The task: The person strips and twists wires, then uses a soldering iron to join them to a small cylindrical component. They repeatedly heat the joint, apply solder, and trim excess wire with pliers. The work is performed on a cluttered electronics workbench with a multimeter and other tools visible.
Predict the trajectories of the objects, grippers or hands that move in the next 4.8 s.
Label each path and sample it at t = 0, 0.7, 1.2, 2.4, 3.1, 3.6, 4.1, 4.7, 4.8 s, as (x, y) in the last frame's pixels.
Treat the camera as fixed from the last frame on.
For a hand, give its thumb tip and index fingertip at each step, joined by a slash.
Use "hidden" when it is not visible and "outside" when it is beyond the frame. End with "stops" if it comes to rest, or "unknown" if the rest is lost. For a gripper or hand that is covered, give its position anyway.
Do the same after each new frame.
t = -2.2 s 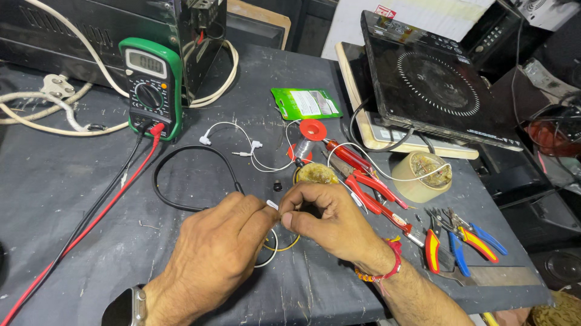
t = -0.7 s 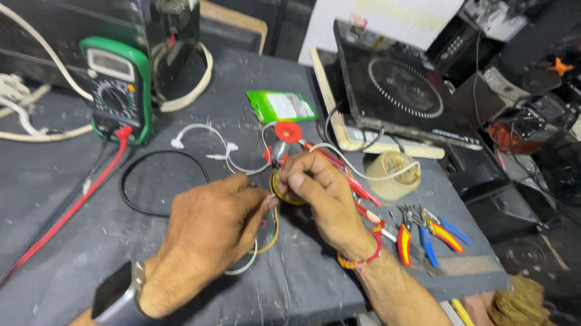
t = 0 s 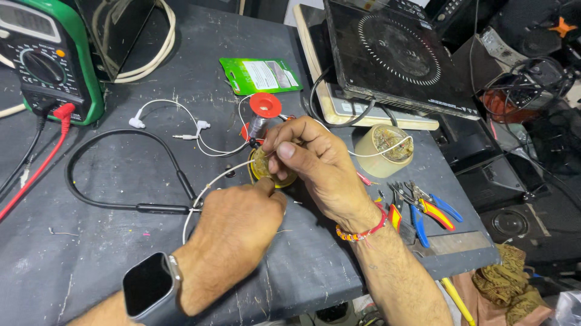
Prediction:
thin white wire: (205, 188) (227, 247) (223, 236) (221, 232) stops
small black earbud housing: hidden (248, 144) (240, 157) (238, 164) (246, 170) stops
left hand: (265, 219)/(265, 212) (227, 158)/(234, 143) (228, 165)/(236, 148) (233, 173)/(238, 158) (240, 176)/(249, 163) (240, 176)/(250, 165) (232, 170)/(241, 162) (237, 176)/(244, 165) (237, 174)/(244, 164)
right hand: (286, 147)/(280, 148) (292, 144)/(285, 147) (285, 152)/(278, 153) (261, 175)/(270, 144) (254, 186)/(270, 151) (252, 191)/(270, 154) (256, 184)/(275, 154) (254, 188)/(277, 161) (254, 189)/(277, 162)

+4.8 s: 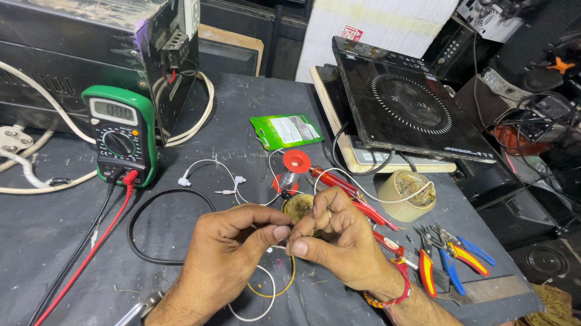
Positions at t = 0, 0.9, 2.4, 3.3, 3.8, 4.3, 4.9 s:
left hand: (281, 231)/(287, 221) (278, 224)/(288, 216) (282, 224)/(289, 229) (284, 229)/(288, 231) (284, 229)/(286, 232) (289, 237)/(287, 227) (285, 242)/(287, 229)
right hand: (298, 245)/(317, 217) (304, 237)/(315, 213) (302, 227)/(315, 212) (304, 226)/(312, 208) (305, 225)/(310, 207) (304, 225)/(296, 215) (301, 231)/(295, 221)

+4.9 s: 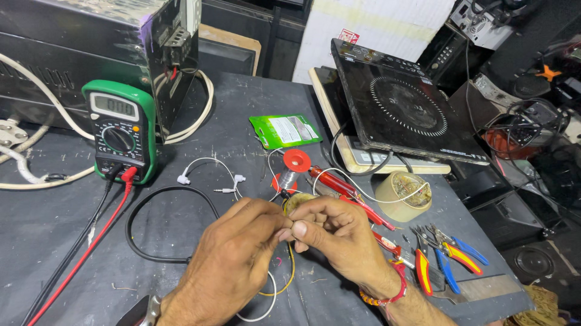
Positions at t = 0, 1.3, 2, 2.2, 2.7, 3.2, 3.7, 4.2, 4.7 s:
thin white wire: (274, 290) (267, 300) outside outside outside outside outside outside outside
left hand: (285, 238)/(287, 224) (266, 243)/(275, 274) (243, 269)/(234, 286) (235, 277)/(206, 292) (147, 317)/outside (129, 315)/(141, 319) outside outside outside
right hand: (299, 227)/(293, 217) (283, 247)/(284, 240) (264, 285)/(247, 295) (249, 299)/(233, 297) outside/(150, 322) (153, 321)/(150, 313) outside (166, 314)/(170, 309) (171, 313)/(170, 302)

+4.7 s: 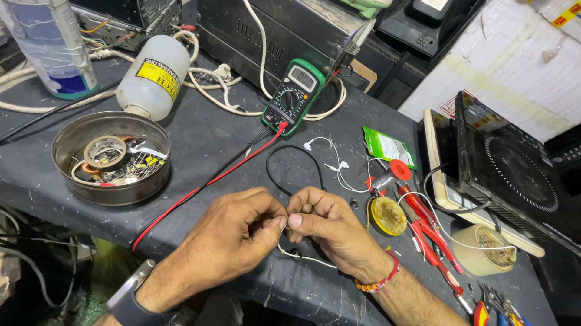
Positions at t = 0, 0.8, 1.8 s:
thin white wire: (281, 249) (285, 244) (290, 239)
left hand: (282, 223)/(278, 223) (283, 225)/(286, 221) (285, 219)/(281, 208)
right hand: (295, 217)/(292, 213) (293, 223)/(300, 217) (306, 210)/(301, 209)

